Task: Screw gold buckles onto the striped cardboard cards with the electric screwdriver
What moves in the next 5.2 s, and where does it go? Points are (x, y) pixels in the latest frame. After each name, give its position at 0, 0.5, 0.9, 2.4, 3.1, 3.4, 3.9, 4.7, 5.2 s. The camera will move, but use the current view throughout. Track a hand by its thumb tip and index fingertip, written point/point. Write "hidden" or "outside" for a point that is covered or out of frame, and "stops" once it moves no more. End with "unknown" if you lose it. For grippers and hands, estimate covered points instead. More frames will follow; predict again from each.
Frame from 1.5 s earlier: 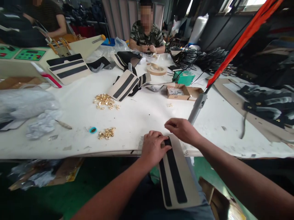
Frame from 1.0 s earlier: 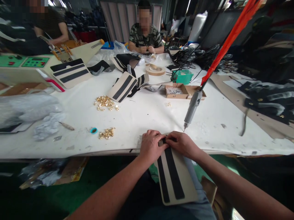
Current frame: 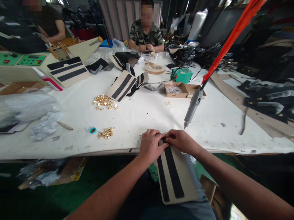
gray electric screwdriver: (193, 107) (193, 107) (198, 109) (181, 119) (182, 120) (181, 118) (205, 114) (199, 112) (199, 112)
left hand: (168, 145)/(166, 136) (167, 144)/(166, 137) (168, 144)/(167, 137) (168, 143)/(166, 139) (169, 143)/(165, 141) (169, 145)/(167, 139) (167, 145)/(166, 137) (160, 177)/(165, 165) (182, 193)/(185, 192)
right hand: (167, 139)/(167, 141) (189, 110)/(195, 107) (183, 111)/(186, 115) (162, 131)/(167, 132) (162, 130)/(168, 132) (167, 131)/(168, 129) (201, 113)/(197, 117) (171, 155)/(171, 147) (160, 143)/(161, 140)

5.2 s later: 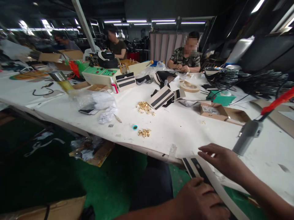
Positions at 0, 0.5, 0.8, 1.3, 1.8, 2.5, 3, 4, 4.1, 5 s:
beige card with black stripes and wrapped handle: (211, 189) (186, 185) (168, 182) (163, 171) (188, 171) (192, 174) (194, 179) (219, 193) (217, 193) (212, 190)
gold buckle: hidden hidden (149, 131) (176, 140) (197, 162) (201, 164) (200, 164) hidden hidden hidden
right hand: (198, 154)/(198, 152) (153, 133)/(148, 130) (151, 131)/(149, 131) (176, 141)/(176, 145) (202, 167)/(201, 171) (204, 166)/(201, 167) (201, 181)/(199, 167) (216, 160)/(214, 168) (213, 159)/(214, 168) (207, 156)/(211, 159)

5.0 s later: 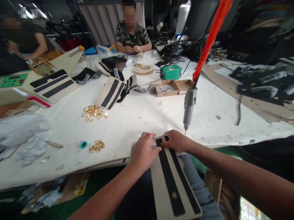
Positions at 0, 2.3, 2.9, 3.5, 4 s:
beige card with black stripes and wrapped handle: (171, 177) (164, 166) (165, 167) (170, 178) (172, 178)
left hand: (157, 147)/(156, 135) (160, 152)/(159, 146) (160, 152)/(160, 147) (162, 151)/(161, 146) (163, 151)/(161, 146)
right hand: (164, 144)/(167, 145) (159, 105)/(162, 102) (162, 104)/(163, 106) (162, 118)/(163, 117) (164, 114)/(163, 116)

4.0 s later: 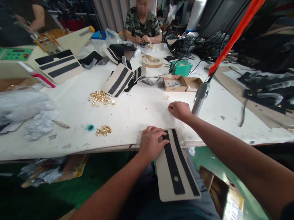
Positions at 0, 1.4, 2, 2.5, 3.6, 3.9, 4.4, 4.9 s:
gray electric screwdriver: (201, 98) (201, 98) (198, 100) (194, 108) (183, 113) stops
right hand: (171, 108)/(169, 110) (167, 136)/(168, 138) (193, 100)/(197, 99) (175, 112)/(178, 115) (162, 125)/(169, 126) stops

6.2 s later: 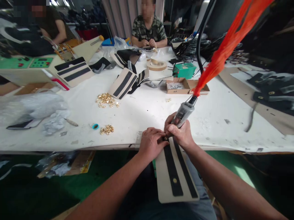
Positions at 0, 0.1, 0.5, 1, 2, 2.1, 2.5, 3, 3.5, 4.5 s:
beige card with black stripes and wrapped handle: (175, 168) (175, 169) (176, 170) (174, 169) (160, 170) (161, 169) (163, 162) (159, 163) (159, 149) (157, 147)
gray electric screwdriver: (181, 117) (187, 116) (203, 112) (196, 111) stops
gold buckle: hidden hidden hidden hidden (158, 150) (159, 151) (161, 151) (148, 134) (148, 121) (149, 118)
left hand: (167, 142)/(166, 136) (167, 142)/(166, 136) (165, 142)/(164, 127) (164, 143)/(164, 127) unknown
right hand: (166, 126)/(169, 127) (174, 121)/(172, 122) (196, 107)/(195, 109) (175, 147)/(178, 134) (166, 155)/(165, 151) (163, 155)/(163, 153) (161, 154)/(164, 155) (169, 154)/(170, 158) (166, 157)/(176, 138) (166, 162)/(166, 161)

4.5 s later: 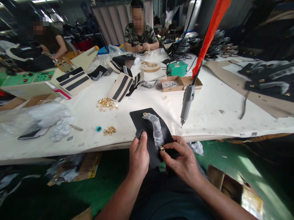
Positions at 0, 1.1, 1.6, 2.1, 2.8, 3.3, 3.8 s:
beige card with black stripes and wrapped handle: (153, 136) (149, 141) (149, 141) (152, 142) (171, 142) outside (277, 65)
gold buckle: (145, 114) (144, 120) (143, 120) (148, 119) (163, 118) hidden hidden
left hand: (145, 132)/(148, 131) (149, 135)/(150, 146) (149, 135)/(145, 151) (152, 137)/(149, 148) (163, 142)/(166, 147) unknown
right hand: (164, 151)/(163, 150) (162, 152)/(162, 147) (162, 152)/(163, 151) (164, 153)/(161, 153) (180, 145)/(173, 141) outside/(289, 99) (179, 122)/(178, 127)

